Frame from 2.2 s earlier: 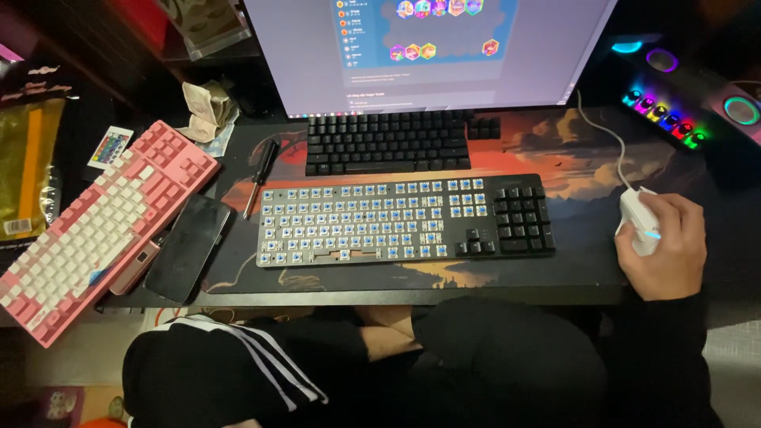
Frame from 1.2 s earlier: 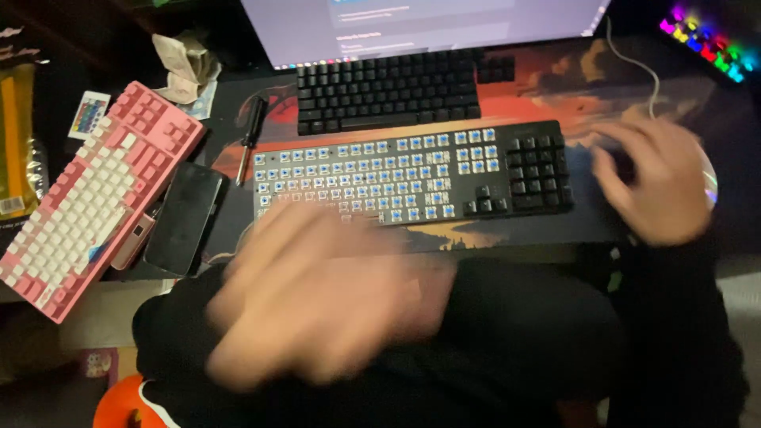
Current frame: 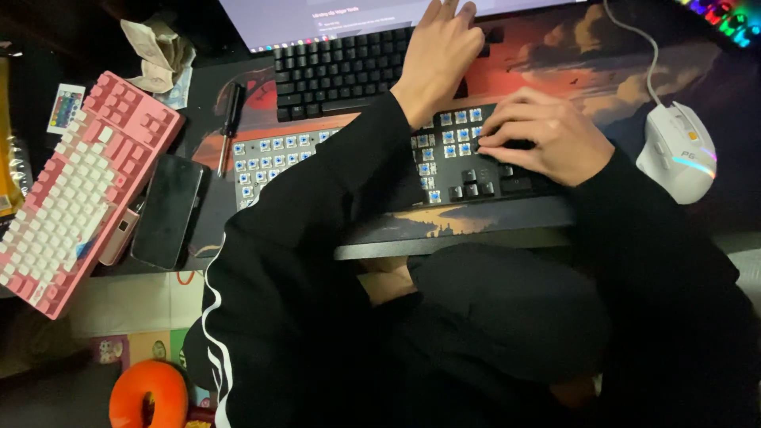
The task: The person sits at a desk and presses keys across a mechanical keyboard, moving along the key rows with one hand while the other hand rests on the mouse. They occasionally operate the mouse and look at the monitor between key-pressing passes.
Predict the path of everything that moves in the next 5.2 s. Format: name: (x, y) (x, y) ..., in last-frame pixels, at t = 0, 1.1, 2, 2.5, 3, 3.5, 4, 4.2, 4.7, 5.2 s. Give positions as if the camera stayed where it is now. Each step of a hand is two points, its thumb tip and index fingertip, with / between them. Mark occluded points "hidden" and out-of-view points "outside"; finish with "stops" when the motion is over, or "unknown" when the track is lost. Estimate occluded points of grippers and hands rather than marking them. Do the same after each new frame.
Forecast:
black keycap: hidden (477, 63) (443, 143) (445, 141) (448, 147) stops
black keycap: hidden (507, 62) (460, 141) stops
black keycap: hidden hidden hidden (504, 54) (481, 139) (482, 141) (481, 140) (471, 143) stops
black keycap: hidden hidden hidden hidden hidden hidden hidden hidden (474, 49) (450, 133)
black keycap: hidden hidden hidden hidden hidden hidden hidden (454, 67) (437, 122) (434, 133)
left hand: (471, 40)/(466, 42) (480, 69)/(485, 38) (441, 158)/(447, 138) (446, 150)/(446, 136) (467, 39)/(473, 33) unknown
right hand: (489, 149)/(489, 144) (520, 73)/(521, 61) (472, 137)/(474, 130) (505, 35)/(505, 26) (492, 131)/(484, 119) (489, 135)/(483, 121) (491, 134)/(487, 124) (498, 112)/(492, 111) (482, 56)/(484, 46) (471, 141)/(461, 125)

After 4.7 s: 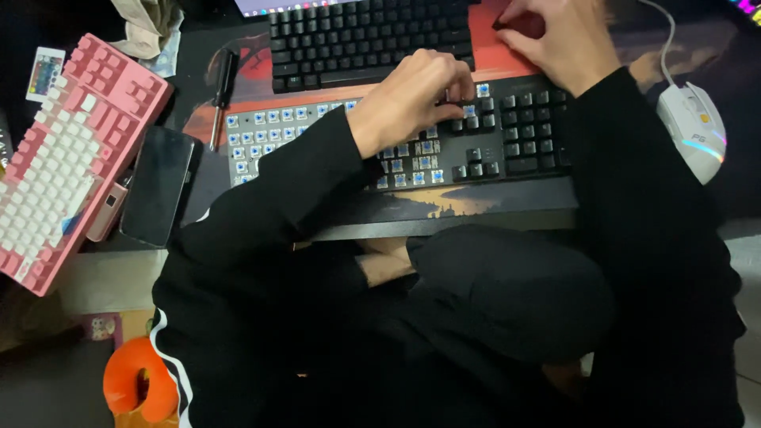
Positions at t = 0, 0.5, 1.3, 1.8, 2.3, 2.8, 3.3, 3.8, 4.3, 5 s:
white wired mouse: (693, 132) (693, 132) (693, 132) (693, 132) (693, 132) (682, 131) (672, 131) (678, 132) (693, 127) (698, 126)
black keycap: (498, 24) (465, 116) (456, 115) stops
left hand: (458, 117)/(462, 97) (459, 117)/(459, 103) (460, 148)/(457, 119) (454, 157)/(467, 121) (454, 154)/(467, 122) (455, 165)/(465, 122) (463, 192)/(475, 125) (465, 192)/(475, 125) (465, 192)/(479, 124) (465, 189)/(482, 125)
right hand: (506, 32)/(509, 21) (490, 125)/(481, 108) (495, 35)/(471, 23) (480, 5)/outside outside (604, 79)/(616, 19) (658, 134)/(692, 86) (667, 137)/(706, 87) (673, 131)/(735, 82) (679, 131)/(736, 84)

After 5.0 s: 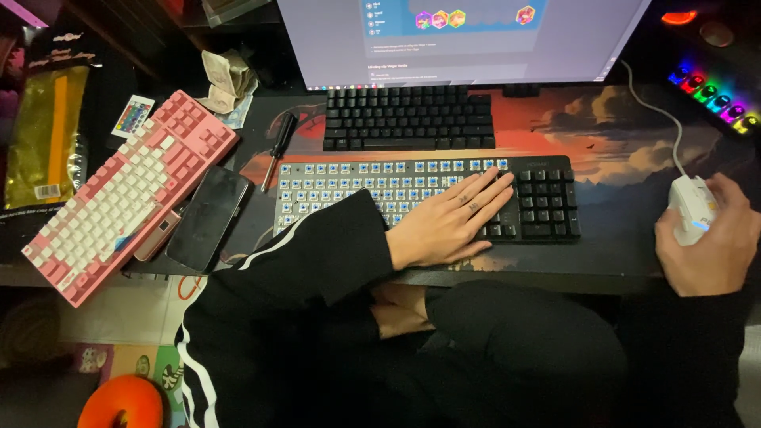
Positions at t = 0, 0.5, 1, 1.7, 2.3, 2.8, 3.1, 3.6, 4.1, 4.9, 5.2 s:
white wired mouse: (692, 209) (684, 212) (681, 212) (683, 211) (682, 213) (674, 215) (679, 214) stops
left hand: (490, 244)/(508, 188) (491, 244)/(509, 187) (489, 243)/(505, 186) (486, 244)/(504, 188) (489, 230)/(492, 189) (490, 231)/(493, 189) (490, 230)/(494, 190) (472, 214)/(494, 187) stops
right hand: (676, 215)/(718, 180) (672, 218)/(691, 184) (674, 219)/(690, 188) (673, 218)/(692, 187) (672, 219)/(687, 190) (667, 226)/(678, 197) (673, 221)/(683, 194) (672, 222)/(685, 196) stops

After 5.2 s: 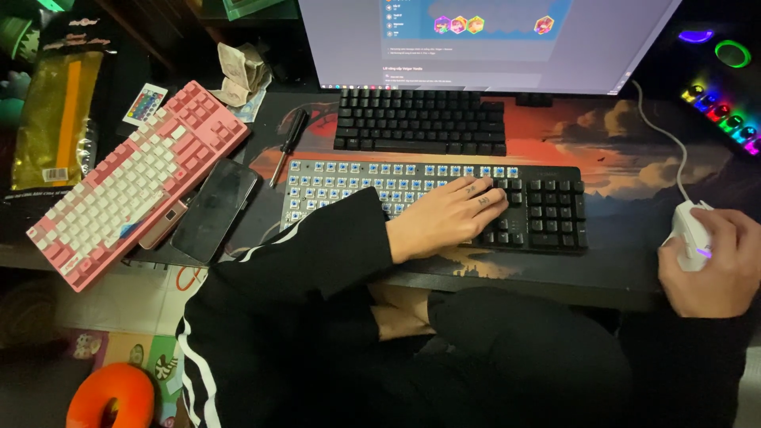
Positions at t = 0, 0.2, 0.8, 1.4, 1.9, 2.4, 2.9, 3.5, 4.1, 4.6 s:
white wired mouse: (692, 235) (689, 236) (686, 235) (687, 235) (691, 237) (688, 232) (690, 235) (692, 236) (673, 236) (691, 237)
left hand: (481, 217)/(503, 196) (480, 216)/(503, 196) (480, 216)/(502, 195) (480, 219)/(499, 200) (474, 226)/(470, 223) (472, 226)/(473, 219) (478, 229)/(480, 217) (479, 230)/(483, 220) (476, 232)/(479, 222) (475, 233)/(476, 222)
right hand: (681, 243)/(699, 216) (676, 244)/(692, 216) (675, 244)/(691, 217) (674, 244)/(692, 215) (675, 246)/(696, 216) (676, 241)/(697, 212) (678, 243)/(699, 214) (680, 246)/(699, 215) (664, 246)/(674, 216) (680, 247)/(697, 219)

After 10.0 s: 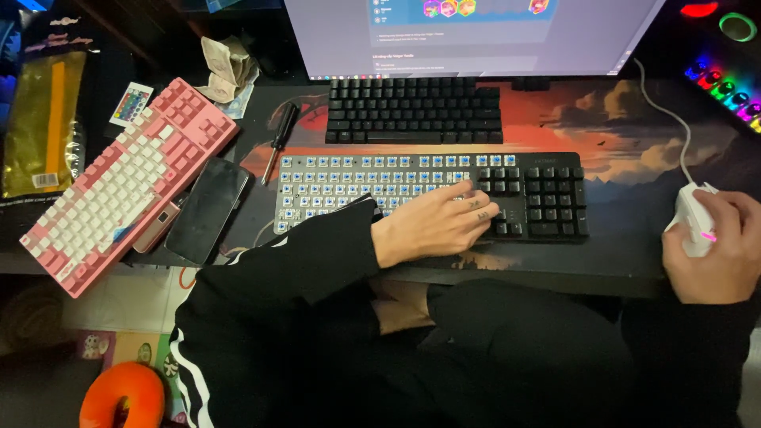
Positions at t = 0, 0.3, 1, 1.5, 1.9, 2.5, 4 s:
white wired mouse: (696, 219) (690, 221) (680, 217) (682, 217) (698, 213) (708, 215) (679, 217)
right hand: (685, 230)/(701, 197) (681, 232)/(694, 200) (669, 228)/(686, 196) (671, 227)/(684, 196) (686, 223)/(704, 194) (696, 225)/(715, 196) (670, 227)/(682, 197)

